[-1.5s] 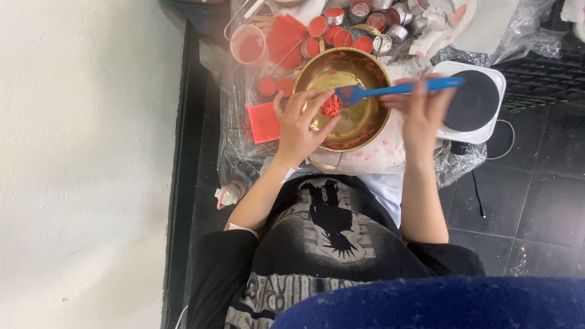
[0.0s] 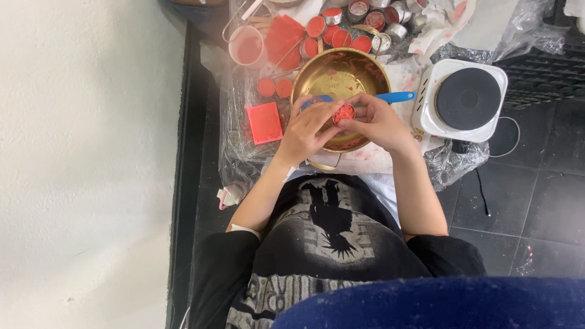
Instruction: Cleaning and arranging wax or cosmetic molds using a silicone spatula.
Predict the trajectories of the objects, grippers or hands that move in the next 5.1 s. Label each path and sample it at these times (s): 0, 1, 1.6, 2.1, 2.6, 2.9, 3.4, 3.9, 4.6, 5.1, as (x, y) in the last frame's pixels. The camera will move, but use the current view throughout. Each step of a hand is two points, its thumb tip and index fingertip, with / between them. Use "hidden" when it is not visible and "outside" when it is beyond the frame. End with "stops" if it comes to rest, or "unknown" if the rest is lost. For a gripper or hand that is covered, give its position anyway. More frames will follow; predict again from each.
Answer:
small round tin of red wax: (344, 113) (346, 121) (346, 121) (350, 124) (350, 125) (350, 126) (351, 128) stops
left hand: (341, 128)/(338, 102) (344, 134)/(335, 94) (342, 133)/(336, 99) (344, 135)/(339, 103) (344, 136)/(345, 110) (345, 137)/(341, 106) (343, 137)/(340, 109) (342, 139)/(341, 110) (347, 146)/(346, 118) (344, 143)/(340, 114)
right hand: (342, 122)/(342, 107) (346, 116)/(346, 114) (349, 115)/(343, 110) (346, 128)/(345, 115) (348, 129)/(346, 117) (349, 123)/(345, 117) (355, 120)/(345, 118) (356, 129)/(344, 116) (352, 132)/(346, 131) (354, 137)/(347, 129)

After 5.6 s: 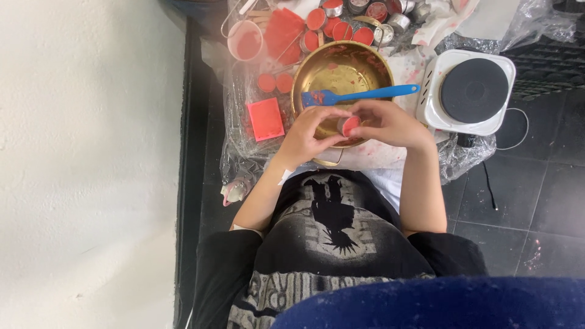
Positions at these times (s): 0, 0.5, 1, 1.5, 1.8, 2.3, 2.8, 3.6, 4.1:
gold two-handled pot: (343, 92) (343, 92) (343, 92) (353, 102) (362, 113) stops
small round tin of red wax: (349, 126) (330, 114) (323, 107) (310, 98) (315, 97) (349, 121) (291, 89) (263, 76) (264, 83)
left hand: (344, 139)/(342, 112) (336, 128)/(329, 99) (328, 117)/(325, 94) (316, 109)/(303, 80) (319, 109)/(308, 89) (348, 136)/(349, 109) (304, 99)/(285, 75) (269, 85)/(249, 57) (273, 121)/(250, 94)
right hand: (353, 135)/(347, 123) (355, 109)/(358, 104) (354, 112)/(351, 102) (350, 133)/(351, 123) (363, 137)/(362, 128) (348, 132)/(363, 113) (368, 125)/(363, 115) (355, 145)/(367, 145) (378, 125)/(395, 101)

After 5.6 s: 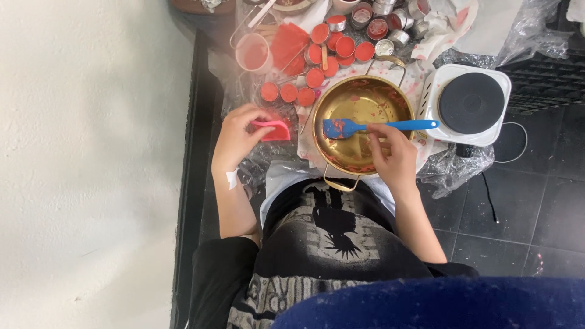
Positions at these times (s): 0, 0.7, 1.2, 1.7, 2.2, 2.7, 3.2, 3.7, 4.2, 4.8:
pink rectangular silicone mold: (272, 129) (281, 133) (264, 119) (360, 116) (369, 114) (357, 108) (364, 117) (360, 132) (354, 134) (353, 134)
left hand: (273, 129)/(269, 120) (277, 137)/(271, 126) (250, 115)/(241, 106) (333, 111)/(334, 101) (336, 129)/(338, 100) (331, 123)/(334, 101) (339, 121)/(345, 106) (354, 140)/(352, 120) (355, 138)/(357, 123) (351, 137)/(348, 124)
right hand: (372, 135)/(373, 125) (368, 141)/(366, 130) (362, 140)/(360, 129) (383, 125)/(377, 122) (390, 122)/(383, 120) (388, 126)/(396, 113) (373, 132)/(378, 123) (370, 130)/(379, 116) (366, 128)/(371, 119) (375, 124)/(374, 118)

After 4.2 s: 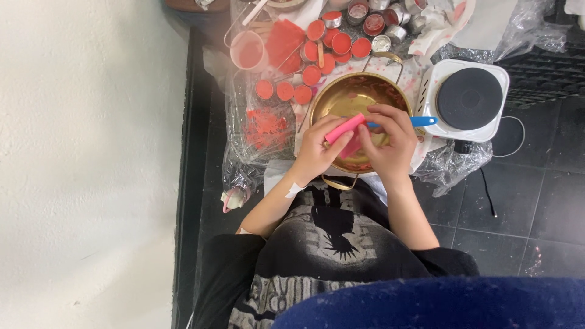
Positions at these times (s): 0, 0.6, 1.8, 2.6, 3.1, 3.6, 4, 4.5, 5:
left hand: (350, 135)/(353, 119) (347, 134)/(343, 120) (334, 126)/(330, 110) (344, 132)/(342, 118) (339, 128)/(338, 115) (343, 131)/(341, 116) (344, 133)/(342, 119) (337, 126)/(336, 112) (352, 133)/(350, 117)
right hand: (361, 124)/(366, 115) (371, 120)/(369, 114) (379, 119)/(375, 112) (368, 121)/(371, 121) (387, 114)/(389, 113) (371, 122)/(366, 116) (368, 125)/(370, 120) (382, 119)/(382, 114) (358, 124)/(366, 118)

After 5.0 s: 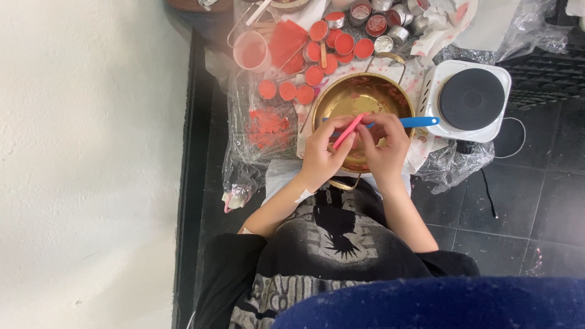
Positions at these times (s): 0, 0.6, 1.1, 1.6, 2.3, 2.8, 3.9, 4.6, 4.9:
pink rectangular silicone mold: (348, 132) (347, 129) (342, 125) (344, 133) (342, 128) (336, 126) (351, 128) (336, 117) (336, 116)
left hand: (353, 135)/(352, 118) (347, 133)/(347, 119) (334, 129)/(334, 116) (341, 134)/(343, 122) (336, 130)/(337, 118) (331, 123)/(325, 107) (318, 120)/(364, 144) (327, 128)/(327, 108) (320, 123)/(325, 106)
right hand: (360, 125)/(368, 119) (356, 129)/(369, 125) (375, 122)/(376, 117) (364, 127)/(371, 124) (377, 123)/(382, 121) (372, 125)/(377, 118) (372, 127)/(375, 119) (383, 129)/(373, 133) (384, 121)/(375, 103)

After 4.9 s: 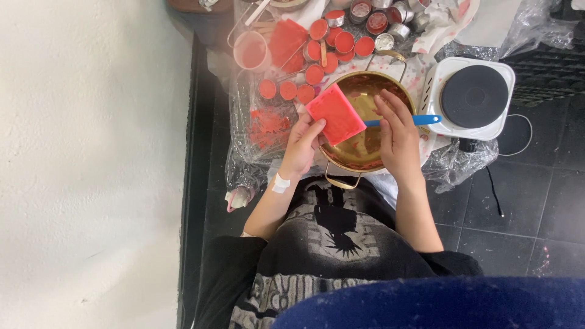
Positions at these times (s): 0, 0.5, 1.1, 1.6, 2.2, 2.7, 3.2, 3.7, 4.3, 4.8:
pink rectangular silicone mold: (335, 115) (336, 116) (339, 119) (338, 120) (341, 125) (338, 122) (345, 130) (343, 130) (345, 117) (355, 115)
left hand: (320, 122)/(325, 104) (321, 122)/(327, 104) (336, 133)/(332, 106) (334, 133)/(330, 107) (337, 136)/(336, 112) (334, 133)/(332, 108) (338, 139)/(339, 119) (335, 136)/(337, 119) (337, 129)/(336, 105) (347, 133)/(328, 95)
right hand: (384, 119)/(375, 102) (376, 124)/(376, 118) (392, 125)/(369, 117) (367, 135)/(368, 129) (371, 128)/(383, 117) (367, 133)/(375, 113) (366, 138)/(368, 134) (364, 138)/(364, 131) (372, 136)/(367, 126) (380, 123)/(376, 124)

